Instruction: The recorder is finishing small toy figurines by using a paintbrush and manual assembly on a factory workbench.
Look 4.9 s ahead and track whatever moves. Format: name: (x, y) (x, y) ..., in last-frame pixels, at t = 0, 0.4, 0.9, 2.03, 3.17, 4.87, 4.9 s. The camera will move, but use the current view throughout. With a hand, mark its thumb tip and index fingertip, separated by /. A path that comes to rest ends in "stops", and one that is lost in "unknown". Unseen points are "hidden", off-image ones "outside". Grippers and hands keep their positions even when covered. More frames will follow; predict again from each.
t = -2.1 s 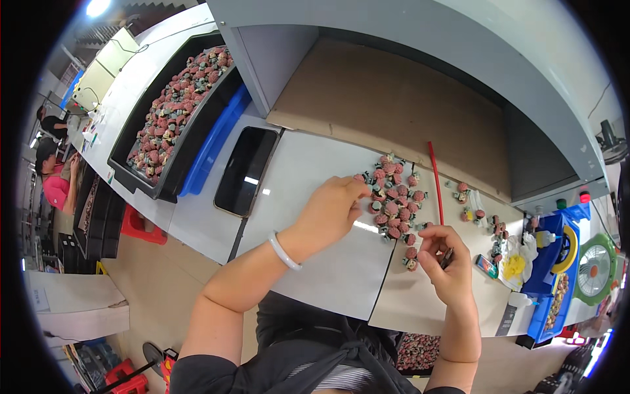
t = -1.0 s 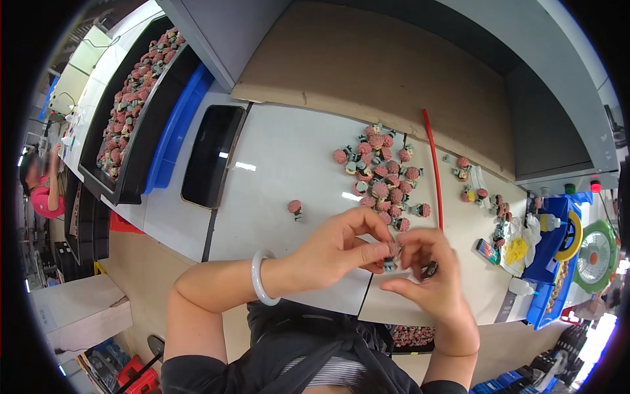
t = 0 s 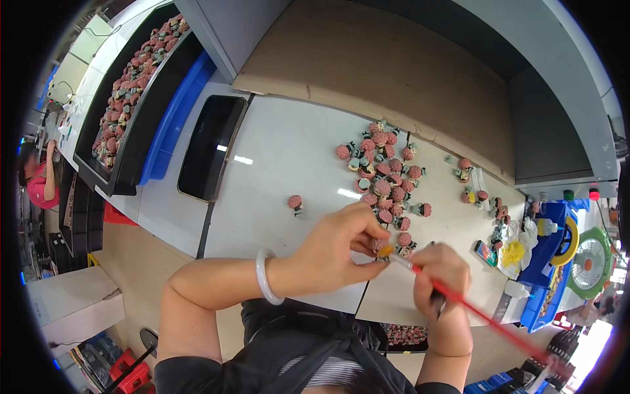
red paintbrush: (471, 308) (515, 187) (430, 172) (430, 172) (430, 172) (430, 180) (430, 180)
small metal trimming tool: (437, 298) (470, 231) (404, 270) (400, 273) (404, 272) (442, 227) (437, 227)
pink-haired toy figurine: (382, 249) (386, 247) (393, 259) (390, 267) (390, 264) (384, 245) (384, 245)
left hand: (382, 268)/(382, 240) (381, 265)/(392, 236) (382, 277)/(400, 246) (383, 286)/(398, 254) unknown
right hand: (426, 261)/(435, 264) (454, 226)/(464, 226) (386, 275)/(404, 263) (379, 280)/(408, 273) (390, 277)/(407, 260) (436, 227)/(449, 223) (434, 229)/(445, 224)

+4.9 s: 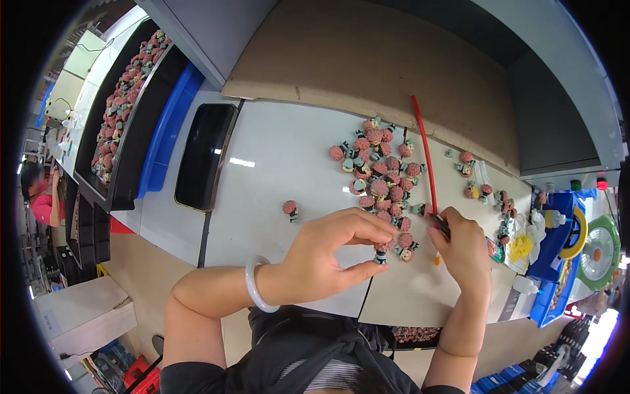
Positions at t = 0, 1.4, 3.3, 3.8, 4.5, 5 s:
small metal trimming tool: (441, 226) (429, 258) (413, 279) (405, 275) (400, 270) (404, 274)
pink-haired toy figurine: (383, 249) (392, 270) (388, 272) (388, 266) stops
left hand: (381, 271)/(387, 236) (381, 288)/(398, 260) (384, 295)/(395, 265) (381, 285)/(393, 257) stops
right hand: (437, 228)/(449, 222) (409, 254)/(419, 254) (387, 288)/(402, 270) (392, 282)/(409, 257) (388, 278)/(398, 250) (394, 280)/(400, 254)

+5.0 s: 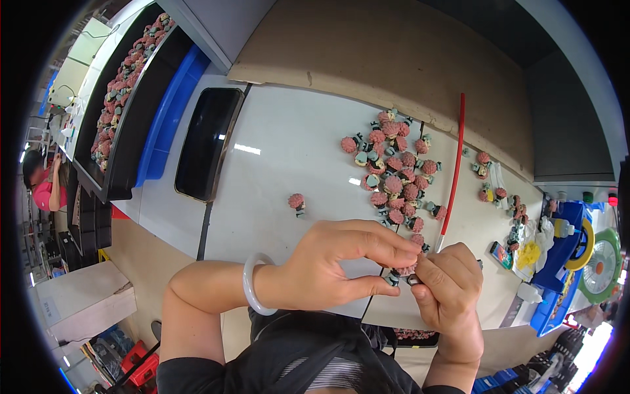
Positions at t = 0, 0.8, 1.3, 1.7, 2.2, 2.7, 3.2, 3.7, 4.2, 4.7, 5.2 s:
red paintbrush: (456, 175) (456, 175) (456, 175) (481, 230) (499, 317) (459, 171) stops
small metal trimming tool: (415, 280) (411, 275) (471, 253) (478, 245) (461, 297) (462, 218) (458, 230) (463, 232) (446, 278) (443, 276) (418, 276)
pink-haired toy figurine: (400, 272) (398, 270) (396, 259) (390, 252) (391, 248) (389, 265) hidden hidden hidden hidden hidden
pink-haired toy figurine: (350, 144) (350, 144) (350, 144) (350, 144) (350, 144) (350, 144) (350, 144) (354, 134) (410, 262) (402, 262) (402, 271)
left hand: (391, 292)/(409, 262) (392, 286)/(406, 258) (392, 284)/(406, 250) (393, 270)/(401, 243) (390, 266)/(396, 240) (391, 272)/(420, 251) (101, 93)/(96, 69) (352, 153)/(369, 140) (389, 266)/(416, 250) (394, 285)/(423, 247) (396, 296)/(410, 254)
right hand: (404, 286)/(413, 258) (397, 282)/(416, 259) (444, 242)/(450, 228) (462, 235)/(471, 231) (454, 256)/(467, 262) (458, 222)/(467, 217) (448, 231)/(461, 219) (449, 229)/(457, 217) (399, 280)/(419, 267) (430, 273)/(435, 261) (395, 282)/(417, 266)

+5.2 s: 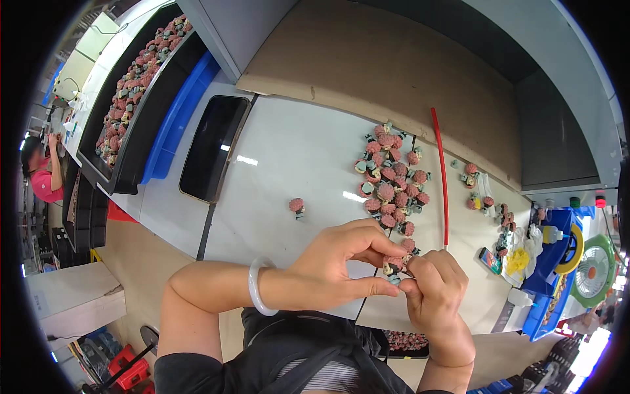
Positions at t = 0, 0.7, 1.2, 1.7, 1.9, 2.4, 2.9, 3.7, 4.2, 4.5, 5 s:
small metal trimming tool: (409, 275) (407, 277) (432, 259) (415, 270) (411, 270) (409, 269) (408, 266) (405, 263) stops
pink-haired toy figurine: (395, 268) (393, 272) (401, 245) (396, 261) (395, 260) (393, 262) (394, 256) stops
left hand: (389, 293)/(402, 253) (388, 297)/(403, 255) (386, 254)/(405, 236) (388, 276)/(401, 252) (386, 274)/(397, 252) (383, 274)/(398, 254) (385, 270)/(400, 249) (382, 268)/(399, 247) stops
right hand: (388, 281)/(408, 266) (385, 282)/(405, 268) (426, 254)/(428, 254) (395, 271)/(416, 271) (393, 272)/(417, 275) (393, 268)/(415, 270) (391, 269)/(414, 270) (388, 266)/(411, 269) stops

